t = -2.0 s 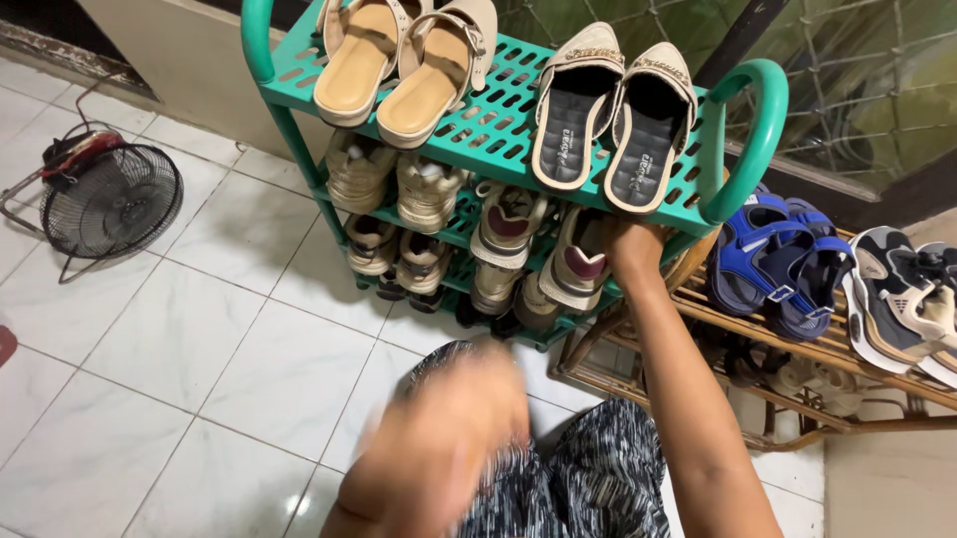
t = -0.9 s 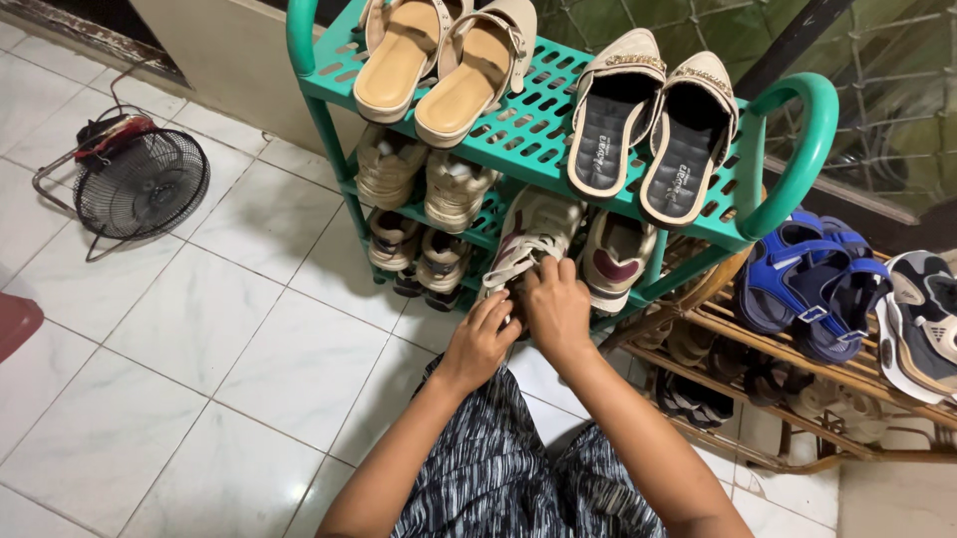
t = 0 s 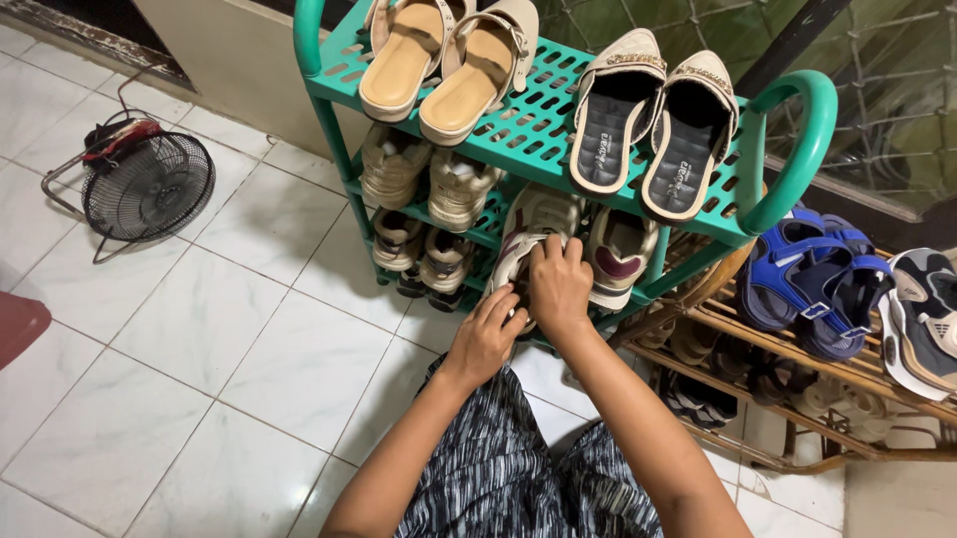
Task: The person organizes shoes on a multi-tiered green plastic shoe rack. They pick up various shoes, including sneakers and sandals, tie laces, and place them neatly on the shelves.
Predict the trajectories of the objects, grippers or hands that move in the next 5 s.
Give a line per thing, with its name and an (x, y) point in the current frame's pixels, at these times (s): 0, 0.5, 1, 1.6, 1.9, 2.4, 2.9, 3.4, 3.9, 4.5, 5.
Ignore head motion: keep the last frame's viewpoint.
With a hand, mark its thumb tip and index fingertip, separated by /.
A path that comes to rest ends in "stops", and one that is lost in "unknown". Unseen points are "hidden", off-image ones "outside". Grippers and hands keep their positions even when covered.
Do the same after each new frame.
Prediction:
beige sneaker with maroon heel: (531, 251) (530, 251) (534, 249) (535, 253) (537, 257) (537, 259) (535, 259) (531, 265) (538, 245) (538, 240) (512, 232)
beige sneaker with maroon heel: (619, 257) (619, 257) (619, 257) (619, 257) (619, 257) (619, 257) (619, 257) (619, 257) (619, 257) (616, 262) (595, 247)
left hand: (511, 324)/(521, 310) (520, 324)/(531, 308) (520, 321)/(531, 309) (537, 320)/(532, 254) (545, 319)/(525, 235) (539, 299)/(523, 248) (533, 315)/(518, 269) (526, 246)/(521, 230) (539, 190)/(525, 188) (550, 279)/(509, 221) (534, 261)/(488, 213)
right hand: (543, 270)/(543, 260) (551, 274)/(550, 264) (559, 251)/(566, 240) (550, 249)/(566, 242) (557, 266)/(579, 239) (549, 299)/(546, 265) (545, 296)/(550, 290) (552, 267)/(575, 247) (573, 295)/(606, 264) (580, 285)/(646, 267) (567, 268)/(635, 236)

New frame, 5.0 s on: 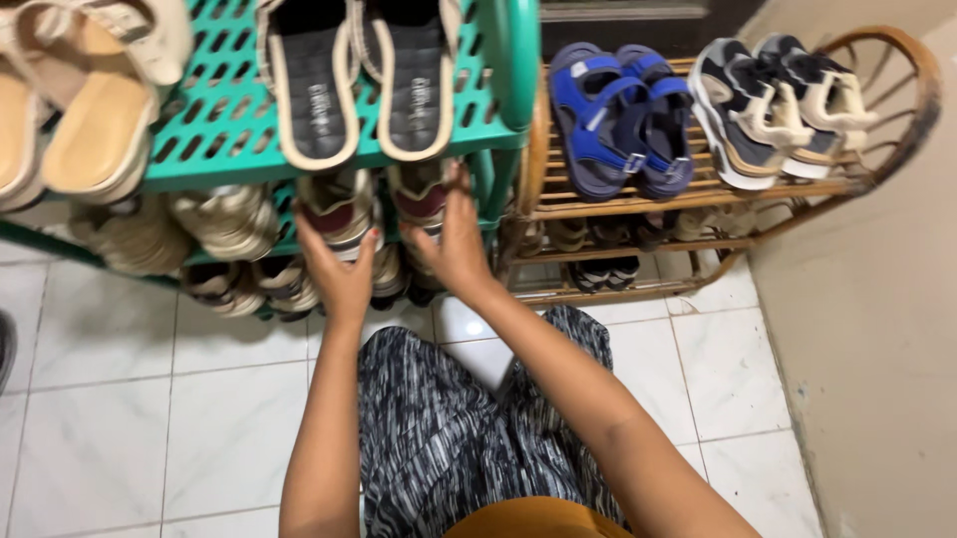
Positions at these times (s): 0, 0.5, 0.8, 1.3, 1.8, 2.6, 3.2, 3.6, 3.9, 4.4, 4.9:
blue strap sandal: (592, 123) (592, 123) (613, 118) (615, 115) (617, 117) (607, 116) (603, 121) (599, 144) stops
blue strap sandal: (658, 126) (658, 126) (668, 127) (676, 123) (677, 126) (672, 123) (671, 128) (659, 136) (662, 150) stops
left hand: (375, 233)/(294, 207) (571, 287)/(569, 246) (627, 197)/(586, 127) (633, 188)/(580, 120) (631, 189)/(579, 120) (611, 202)/(576, 135) (618, 202)/(574, 139) (614, 225)/(580, 155) (493, 316)/(485, 282) (440, 271)/(437, 256) (441, 319)/(446, 306)
right hand: (408, 227)/(456, 165) (620, 215)/(645, 193) (654, 187)/(729, 149) (644, 191)/(723, 145) (643, 191)/(719, 146) (640, 193)/(715, 150) (637, 197)/(712, 156) (631, 199)/(705, 162) (602, 250)/(678, 230) (468, 304)/(471, 289) (474, 296)/(473, 290)

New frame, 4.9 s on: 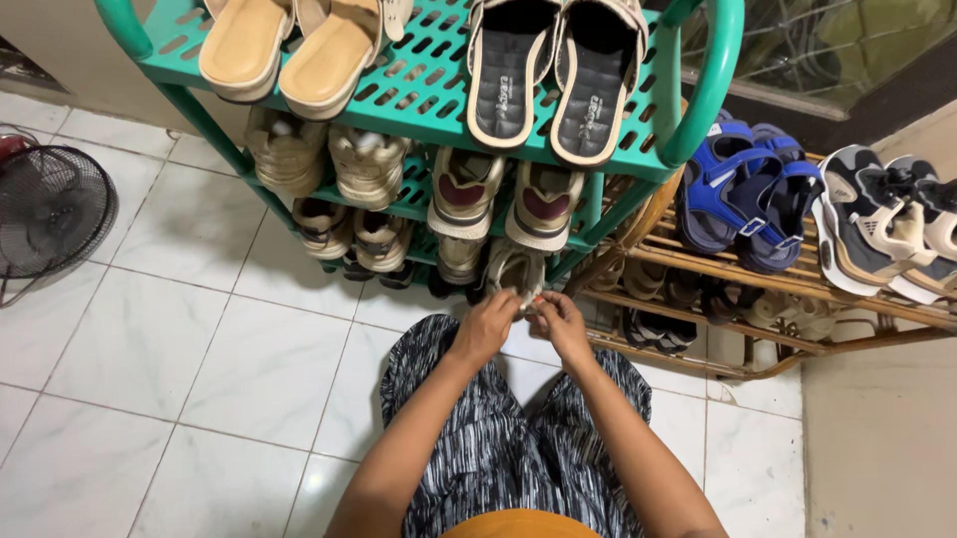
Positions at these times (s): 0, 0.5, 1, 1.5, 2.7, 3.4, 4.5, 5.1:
cream lace-up sneaker: (516, 275) (512, 289) (511, 291) (512, 293) (501, 296) (507, 299) stops
left hand: (510, 313)/(518, 302) (510, 341)/(512, 334) (497, 352)/(493, 340) (500, 288)/(494, 284) (455, 276)/(459, 275) (530, 304)/(531, 303) (527, 275)/(527, 272) (512, 296)/(504, 288)
right hand: (542, 301)/(539, 295) (528, 314)/(532, 302) (519, 309)/(523, 310) (518, 318)/(530, 320) (565, 291)/(562, 286) (540, 273)/(539, 270) (513, 297)/(510, 300) (523, 286)/(519, 283)

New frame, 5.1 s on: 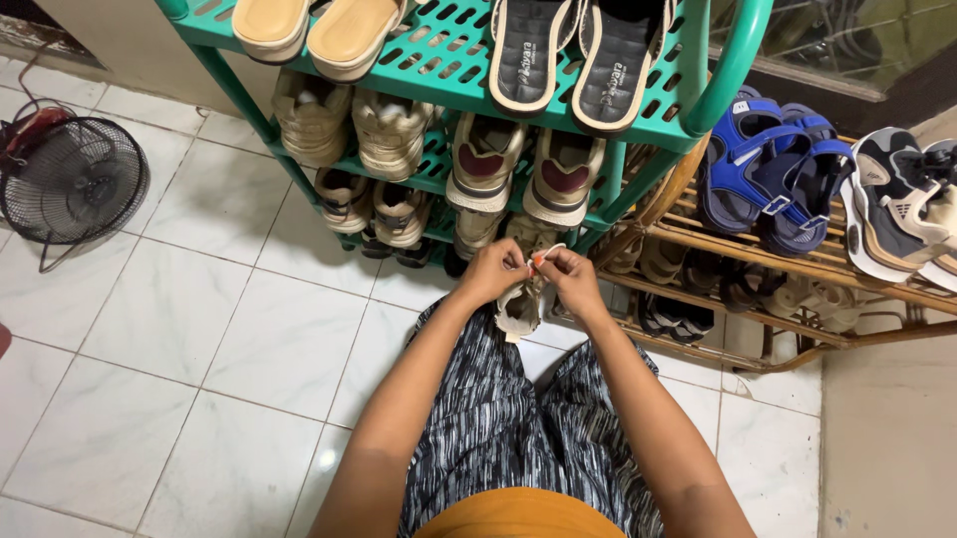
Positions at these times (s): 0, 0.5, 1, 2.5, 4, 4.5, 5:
left hand: (527, 272)/(519, 264) (516, 252)/(522, 244) (521, 252)/(523, 256) (478, 235)/(481, 237) (471, 243)/(474, 246) (527, 249)/(529, 248) (526, 277)/(534, 262)
right hand: (539, 262)/(534, 259) (534, 262)/(529, 258) (544, 253)/(539, 251) (534, 299)/(533, 291) (526, 289)/(522, 292) (522, 280)/(518, 279) (540, 272)/(531, 275)

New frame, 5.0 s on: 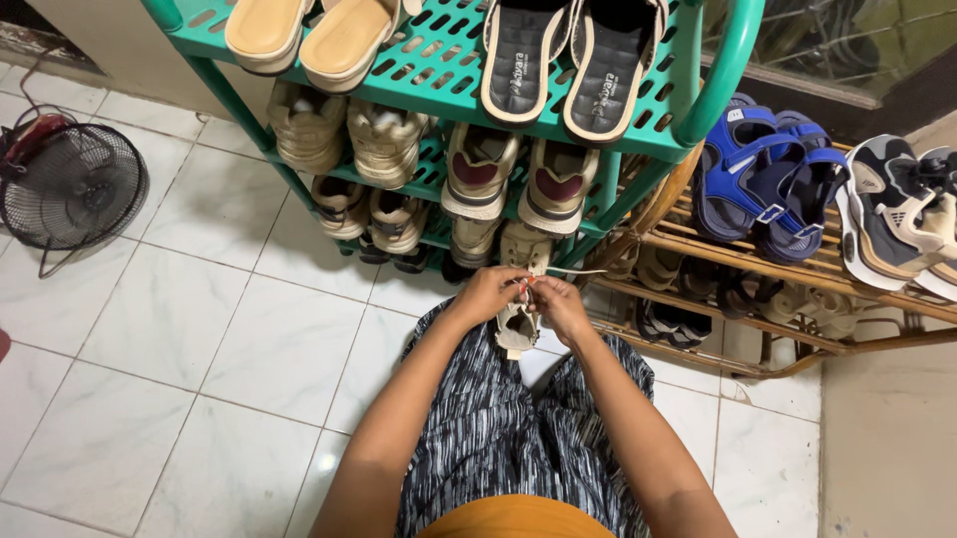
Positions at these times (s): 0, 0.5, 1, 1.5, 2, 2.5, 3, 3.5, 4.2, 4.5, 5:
cream lace-up sneaker: (520, 288) (517, 290) (514, 290) (517, 289) (515, 289) (514, 288) (515, 282) (523, 259) (525, 246) stops
cream lace-up sneaker: (471, 241) (471, 241) (471, 241) (471, 241) (471, 241) (471, 241) (471, 241) (463, 229) (468, 237) (460, 258) (457, 264)
left hand: (520, 286)/(528, 271) (519, 295)/(519, 292) (516, 291)/(512, 278) (520, 293)/(520, 290) (513, 276)/(513, 275) (499, 267)/(501, 269) (512, 265)/(511, 257) (480, 254)/(474, 224) (475, 267)/(480, 257) (461, 311)/(468, 302) (445, 271)/(441, 262)
right hand: (534, 281)/(526, 284) (532, 281)/(528, 281) (529, 284)/(527, 285) (536, 281)/(532, 281) (535, 291)/(532, 290) (535, 301)/(534, 300) (522, 315)/(524, 288) (548, 228)/(536, 231) (539, 259)/(551, 252) (491, 283)/(501, 267) (486, 285)/(495, 258)

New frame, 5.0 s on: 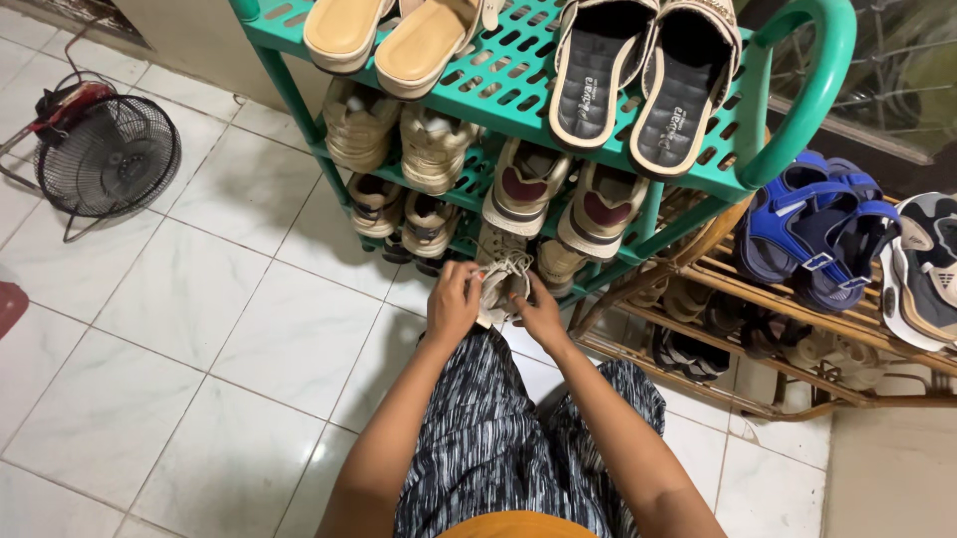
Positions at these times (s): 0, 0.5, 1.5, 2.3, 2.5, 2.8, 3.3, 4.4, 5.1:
left hand: (479, 278)/(475, 268) (494, 271)/(496, 258) (474, 281)/(480, 272) (502, 288)/(508, 282) (485, 286)/(491, 270) (529, 296)/(541, 283) (510, 285)/(515, 270) (508, 284)/(503, 285) (473, 253)/(475, 252)
right hand: (514, 296)/(525, 270) (508, 307)/(517, 283) (564, 306)/(563, 299) (521, 296)/(517, 287) (552, 288)/(548, 285) (517, 292)/(516, 297) (527, 280)/(517, 280) (525, 286)/(516, 282) (542, 272)/(531, 269)

